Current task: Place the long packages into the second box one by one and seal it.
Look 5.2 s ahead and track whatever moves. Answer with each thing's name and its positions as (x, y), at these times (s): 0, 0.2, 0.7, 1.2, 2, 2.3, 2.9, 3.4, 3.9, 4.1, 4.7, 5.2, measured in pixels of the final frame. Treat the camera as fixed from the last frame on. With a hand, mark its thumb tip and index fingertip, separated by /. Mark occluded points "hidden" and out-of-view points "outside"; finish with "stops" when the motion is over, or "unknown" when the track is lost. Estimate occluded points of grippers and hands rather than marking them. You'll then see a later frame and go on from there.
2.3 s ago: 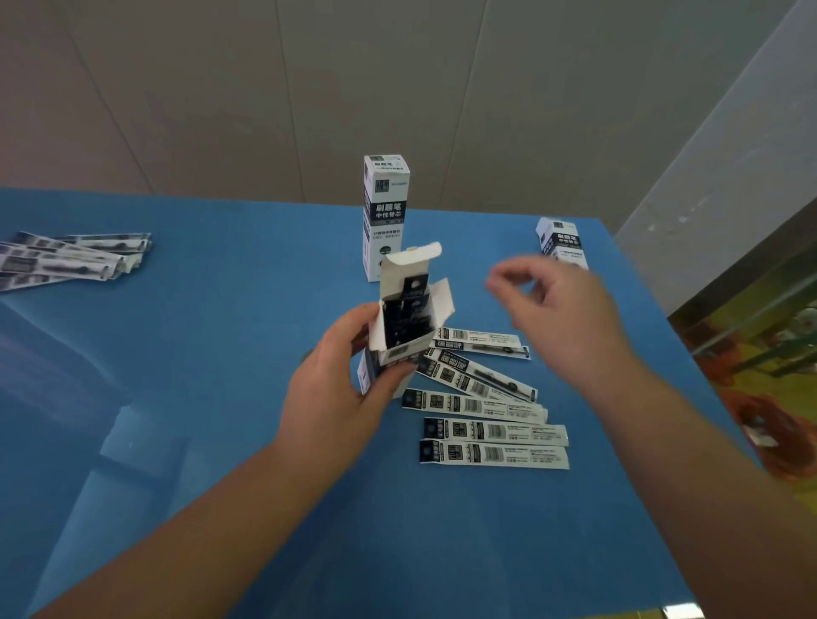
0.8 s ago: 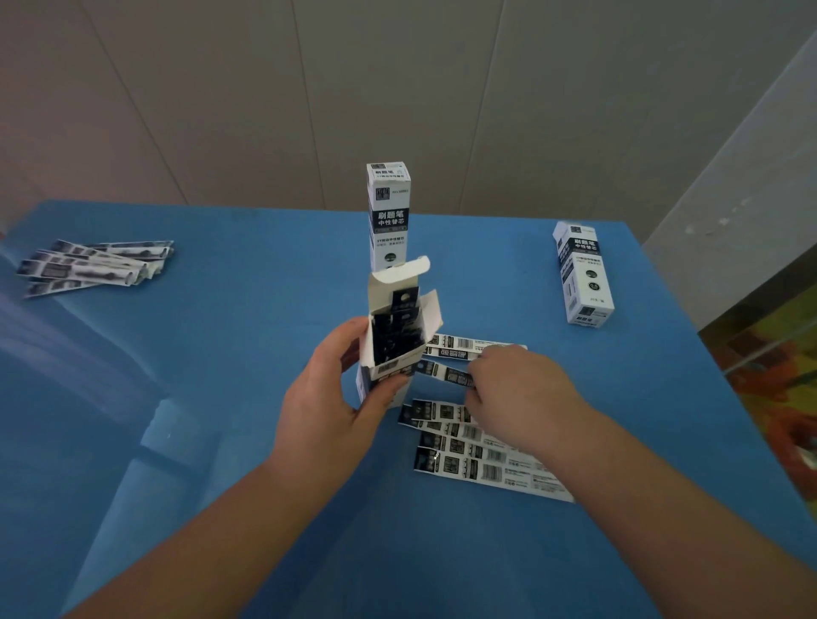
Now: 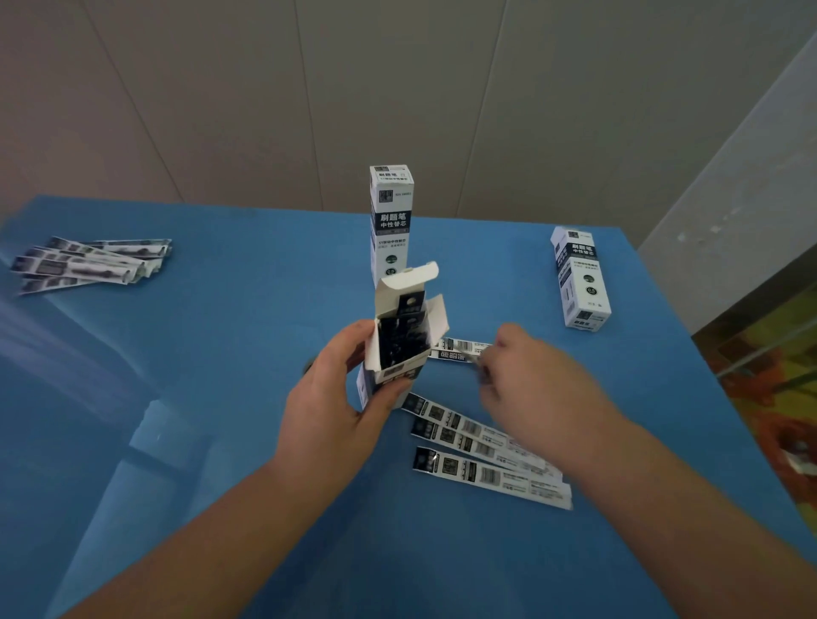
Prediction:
white and black pen refill box: (400, 347) (398, 346) (392, 361) (392, 363) (389, 361) (385, 361) (392, 368) (393, 364) (390, 353) (386, 348) (395, 350) (393, 349)
pair of long pen refill packages: (484, 371) (538, 329) (551, 229) (441, 247) (401, 312) (399, 318) hidden hidden hidden hidden hidden hidden
left hand: (408, 385)/(388, 324) (405, 382)/(387, 324) (408, 389)/(386, 328) (404, 388)/(381, 328) (401, 387)/(377, 329) (401, 387)/(374, 330) (413, 392)/(391, 333) (415, 391)/(390, 334) (415, 380)/(376, 327) (400, 370)/(382, 311) (383, 336)/(387, 296) (380, 329)/(390, 309)
right hand: (479, 373)/(490, 382) (508, 336)/(527, 363) (476, 234)/(484, 257) (416, 275)/(435, 271) (386, 326)/(435, 341) (387, 312)/(409, 331) (437, 340)/(432, 342) (433, 336)/(431, 339) (417, 357)/(452, 303) (410, 352)/(417, 305) (424, 311)/(436, 316) (411, 322)/(414, 315)

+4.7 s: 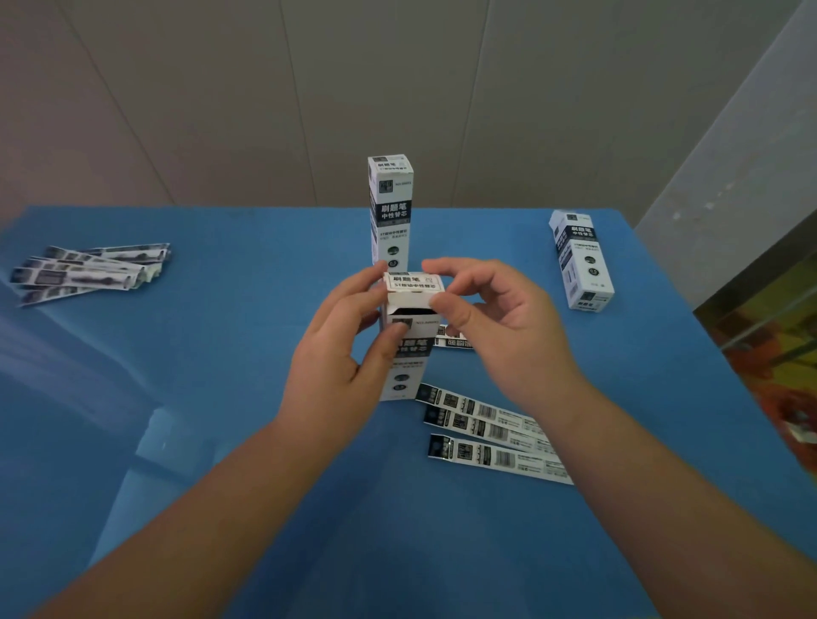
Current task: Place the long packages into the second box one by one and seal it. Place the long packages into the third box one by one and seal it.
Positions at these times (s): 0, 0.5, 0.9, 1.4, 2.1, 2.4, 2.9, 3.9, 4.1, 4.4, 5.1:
white and black pen refill box: (408, 337) (407, 336) (395, 336) (492, 232) (485, 219) stops
white and black pen refill box: (582, 260) (582, 260) (582, 260) (582, 260) (582, 260) (582, 260) (580, 260) (565, 282) (446, 300) (365, 334) (370, 346)
pair of long pen refill packages: (453, 338) (453, 338) (453, 338) (453, 338) (453, 338) (453, 338) (453, 338) (453, 338) (453, 338) (475, 336) (522, 340)
left hand: (395, 325)/(396, 284) (392, 317)/(401, 296) (388, 382)/(398, 330) (474, 279)/(478, 242) (465, 284)/(435, 256) (540, 314)/(503, 276) (627, 261)/(564, 238) (591, 308)/(562, 264) (478, 331)/(451, 290) (387, 371)/(360, 331) (391, 382)/(358, 332)
right hand: (436, 296)/(448, 300) (422, 308)/(425, 301) (404, 359)/(410, 311) (495, 263)/(493, 241) (514, 269)/(505, 249) (604, 281)/(612, 255) (713, 356)/(721, 331) (592, 333)/(599, 303) (514, 358)/(515, 323) (482, 347)/(488, 342) (513, 321)/(511, 324)

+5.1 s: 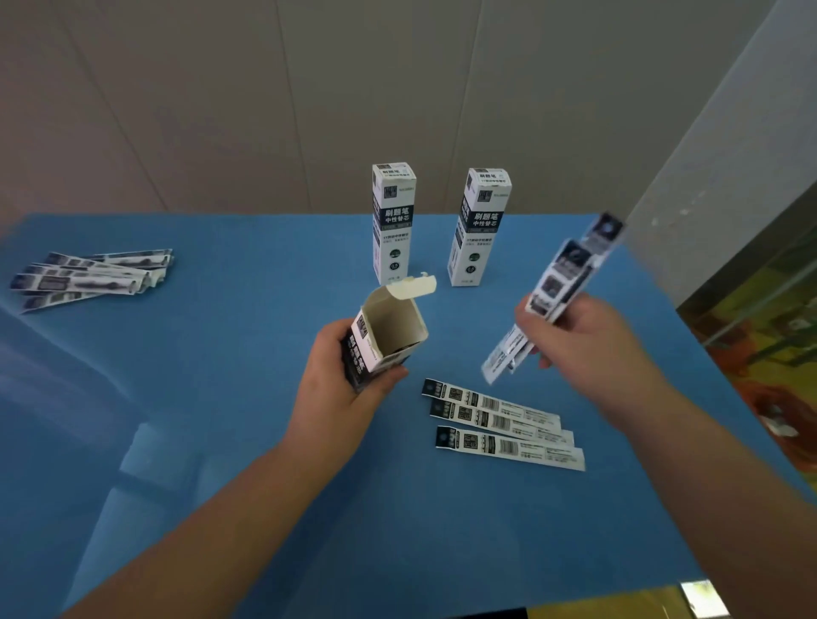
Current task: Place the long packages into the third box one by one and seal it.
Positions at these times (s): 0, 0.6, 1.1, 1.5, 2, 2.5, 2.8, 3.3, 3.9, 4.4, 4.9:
pair of long pen refill packages: (553, 297) (476, 252) (429, 252) hidden hidden hidden hidden hidden hidden hidden hidden
three long pen refill packages: (503, 425) (503, 425) (503, 425) (503, 425) (488, 420) (496, 416) (492, 404) (486, 390) (526, 370) (549, 318) (521, 224)
right hand: (515, 312)/(513, 316) (419, 296)/(420, 290) (388, 298)/(390, 279) (436, 307)/(441, 262) (504, 420)/(496, 414) (513, 418)/(508, 418) (516, 426)/(507, 409) (519, 415)/(513, 405) (505, 370)/(495, 376) (527, 312)/(513, 302) (450, 238)/(460, 224)

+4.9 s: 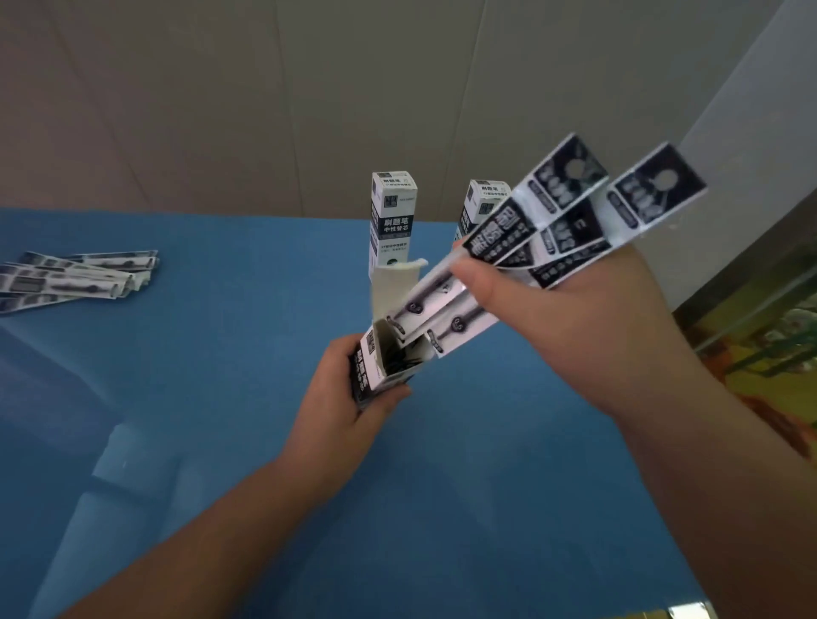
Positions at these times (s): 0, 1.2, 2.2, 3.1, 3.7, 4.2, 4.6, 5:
white and black pen refill box: (384, 355) (386, 340) (497, 307) (491, 316) stops
stack of long pen refill packages: (74, 277) (74, 277) (74, 277) (74, 277) (74, 277) (74, 277) (74, 277) (102, 272)
left hand: (404, 385)/(381, 342) (412, 374)/(381, 329) (500, 351)/(494, 307) (368, 406)/(344, 341) (244, 465)/(212, 383) (25, 415)/(19, 339) (25, 341)/(42, 267) (79, 291)/(96, 265)
right hand: (463, 261)/(472, 246) (414, 300)/(410, 282) (503, 331)/(505, 301) (446, 407)/(452, 353) (370, 436)/(378, 367) (187, 383)/(210, 328) (137, 366)/(171, 320) (142, 367)/(174, 325)

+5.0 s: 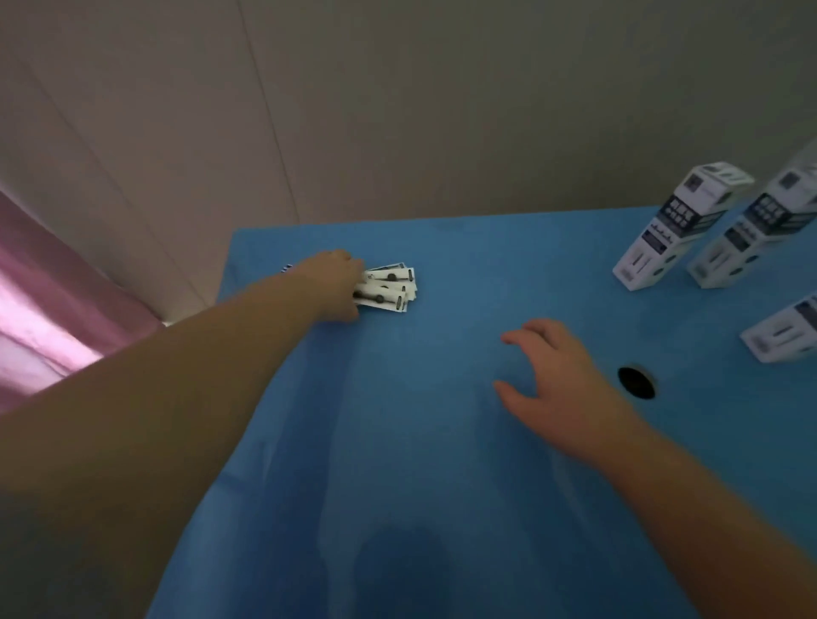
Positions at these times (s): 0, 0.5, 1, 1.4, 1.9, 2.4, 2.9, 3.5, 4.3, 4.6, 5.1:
white and black pen refill box: (785, 332) (785, 332) (785, 332) (785, 332) (785, 332) (785, 332) (815, 299) (780, 359) outside outside outside
stack of long pen refill packages: (364, 287) (372, 306) (487, 376) (726, 414) outside outside outside stops
left hand: (350, 308)/(352, 279) (354, 324)/(349, 311) (456, 384)/(445, 395) (629, 413)/(615, 421) outside outside/(802, 362) outside outside outside outside outside
right hand: (499, 386)/(504, 341) (527, 384)/(533, 336) (622, 417)/(624, 363) (794, 443)/(776, 385) outside outside outside outside outside outside outside

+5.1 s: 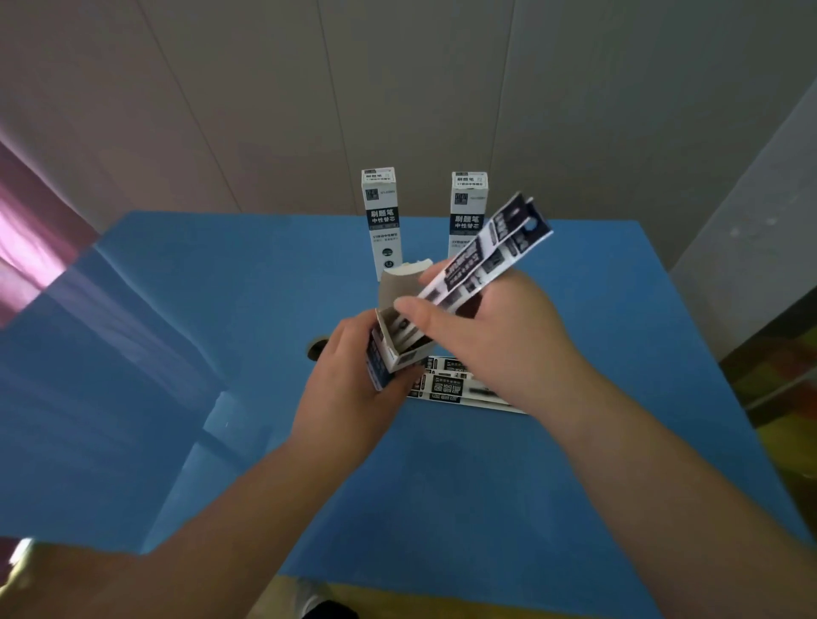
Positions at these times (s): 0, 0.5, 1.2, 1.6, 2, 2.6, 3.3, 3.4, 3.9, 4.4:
white and black pen refill box: (397, 347) (395, 347) (390, 353) (393, 356) (397, 350) (393, 346) (385, 338) (381, 337) stops
small bunch of long pen refill packages: (472, 271) (477, 272) (511, 245) (445, 281) (413, 333) hidden hidden hidden hidden hidden
pair of long pen refill packages: hidden hidden hidden hidden hidden hidden (464, 387) (464, 388) (511, 315) (499, 250)
left hand: (417, 371)/(397, 317) (415, 371)/(393, 319) (414, 376)/(396, 331) (417, 380)/(398, 339) (416, 377)/(392, 330) (416, 375)/(392, 329) (397, 367)/(377, 321) (396, 365)/(374, 318) (392, 363)/(370, 319) (397, 368)/(373, 323)
right hand: (403, 297)/(418, 299) (424, 291)/(437, 298) (440, 270)/(449, 285) (392, 321)/(415, 314) (415, 318)/(412, 309) (471, 400)/(473, 388) (475, 396)/(478, 390) (478, 398)/(474, 387) (478, 334)/(490, 336) (452, 265)/(449, 270)

